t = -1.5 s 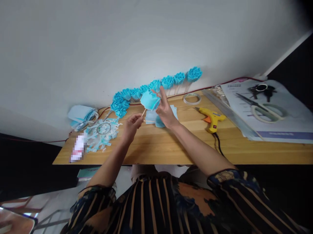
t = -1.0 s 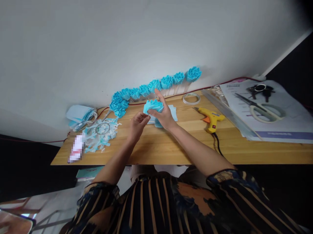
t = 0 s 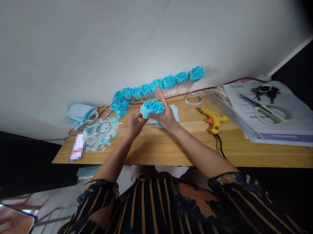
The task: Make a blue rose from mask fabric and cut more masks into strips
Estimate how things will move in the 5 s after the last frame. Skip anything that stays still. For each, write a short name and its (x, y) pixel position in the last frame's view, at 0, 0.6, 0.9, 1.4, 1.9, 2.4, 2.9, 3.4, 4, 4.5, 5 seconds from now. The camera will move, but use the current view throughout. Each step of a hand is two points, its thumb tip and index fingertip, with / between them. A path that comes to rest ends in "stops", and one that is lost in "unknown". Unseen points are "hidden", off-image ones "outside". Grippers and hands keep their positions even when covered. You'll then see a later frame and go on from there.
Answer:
blue fabric rose on a stick: (152, 109) (146, 107) (149, 108) (103, 83) (104, 88) (108, 91) (110, 89) (111, 92) (110, 93) (103, 85) (106, 88)
left hand: (149, 116)/(148, 117) (143, 111)/(144, 113) (144, 113)/(144, 116) (100, 91)/(102, 92) (105, 96)/(107, 96) (106, 98)/(108, 99) (108, 96)/(109, 97) (107, 97)/(110, 98) (108, 100)/(110, 99) (103, 94)/(106, 94) (107, 96)/(108, 97)
right hand: (147, 117)/(157, 86) (145, 122)/(153, 87) (145, 119)/(146, 95) (144, 124)/(138, 119) (144, 125)/(139, 122) (144, 125)/(140, 123) stops

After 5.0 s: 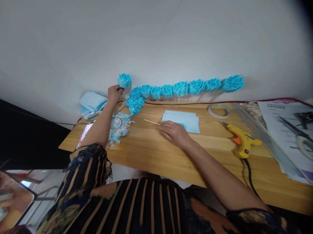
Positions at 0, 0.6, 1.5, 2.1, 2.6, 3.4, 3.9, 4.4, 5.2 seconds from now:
blue fabric rose on a stick: (124, 81) (129, 85) (128, 84) (130, 85) stops
blue fabric rose on a stick: (182, 127) (182, 127) (182, 127) (182, 127) (182, 127) (179, 130) (173, 97) (171, 113) (184, 112)
left hand: (122, 90)/(123, 91) (125, 92)/(125, 94) (123, 92)/(125, 92) (125, 93)/(126, 93) (117, 94)/(117, 87) (166, 125)/(167, 125) (163, 108)/(165, 113) (163, 113)/(165, 114) (167, 116)/(167, 115)
right hand: (160, 131)/(156, 128) (160, 130)/(155, 128) (160, 131)/(156, 128) (159, 131)/(155, 128) (186, 105)/(180, 106) (185, 111)/(180, 112) (181, 113)/(177, 112) (165, 129)/(185, 94) (175, 114)/(197, 90)

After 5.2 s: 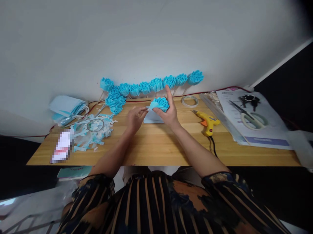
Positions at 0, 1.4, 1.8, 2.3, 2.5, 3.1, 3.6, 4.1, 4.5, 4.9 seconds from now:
blue fabric rose on a stick: (159, 105) (164, 100) (159, 97) (161, 103) (159, 104) (152, 106) (153, 111) (147, 109) (150, 110) (150, 109)
left hand: (147, 110)/(148, 110) (152, 114)/(152, 116) (151, 113)/(151, 115) (153, 115)/(152, 115) (152, 113)/(149, 117) (146, 111)/(147, 112) (148, 113)/(146, 115) (143, 110)/(143, 112) stops
right hand: (152, 107)/(168, 84) (160, 103)/(167, 82) (162, 106)/(166, 82) (155, 107)/(162, 86) (153, 112)/(159, 86) (149, 120)/(155, 87) (146, 122)/(146, 101) (147, 124)/(147, 94) (147, 121)/(146, 101) (147, 122)/(150, 96)

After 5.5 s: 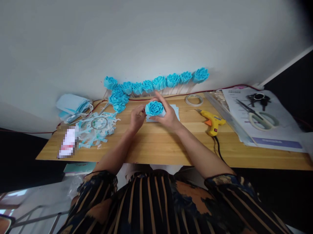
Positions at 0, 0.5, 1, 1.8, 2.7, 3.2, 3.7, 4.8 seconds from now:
blue fabric rose on a stick: (155, 109) (151, 107) (152, 110) (151, 109) (89, 80) (98, 86) hidden (107, 93)
left hand: (146, 111)/(150, 111) (144, 111)/(146, 111) (146, 111)/(147, 111) (145, 109)/(147, 108) (94, 90)/(96, 89) (99, 95)/(101, 94) unknown
right hand: (149, 119)/(154, 91) (149, 122)/(154, 90) (149, 119)/(148, 102) (148, 120)/(148, 98) (153, 114)/(151, 108) stops

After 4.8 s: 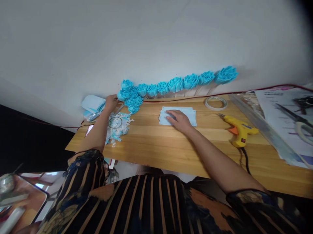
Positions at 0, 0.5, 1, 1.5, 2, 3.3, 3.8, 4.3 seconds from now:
stack of light blue mask sheets: (178, 116) (178, 116) (178, 116) (178, 116) (178, 116) (171, 121) (170, 114) (176, 113)
left hand: (121, 99)/(121, 101) (121, 100)/(119, 103) (121, 99)/(121, 101) (116, 99)/(117, 96) (153, 127)/(160, 126) (168, 121)/(169, 110) (167, 111)/(166, 108) (170, 113)/(169, 110)
right hand: (167, 117)/(165, 112) (167, 117)/(164, 112) (167, 117)/(165, 112) (167, 117)/(165, 112) (166, 121)/(164, 118) (180, 118)/(174, 109) (181, 108)/(181, 95) (178, 116)/(178, 111)

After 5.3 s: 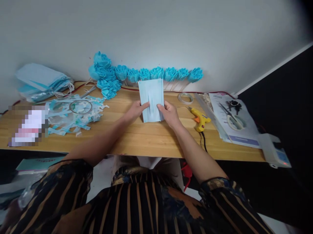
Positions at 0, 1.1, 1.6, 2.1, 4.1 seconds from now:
light blue mask sheet: hidden hidden hidden (160, 104) (166, 110)
left hand: (152, 102)/(152, 103) (148, 96)/(151, 99) (148, 97)/(149, 100) (142, 95)/(144, 96) (140, 92)/(144, 93)
right hand: (157, 104)/(156, 105) (162, 102)/(160, 106) (162, 103)/(163, 108) (166, 103)/(163, 100) (167, 104)/(173, 94)

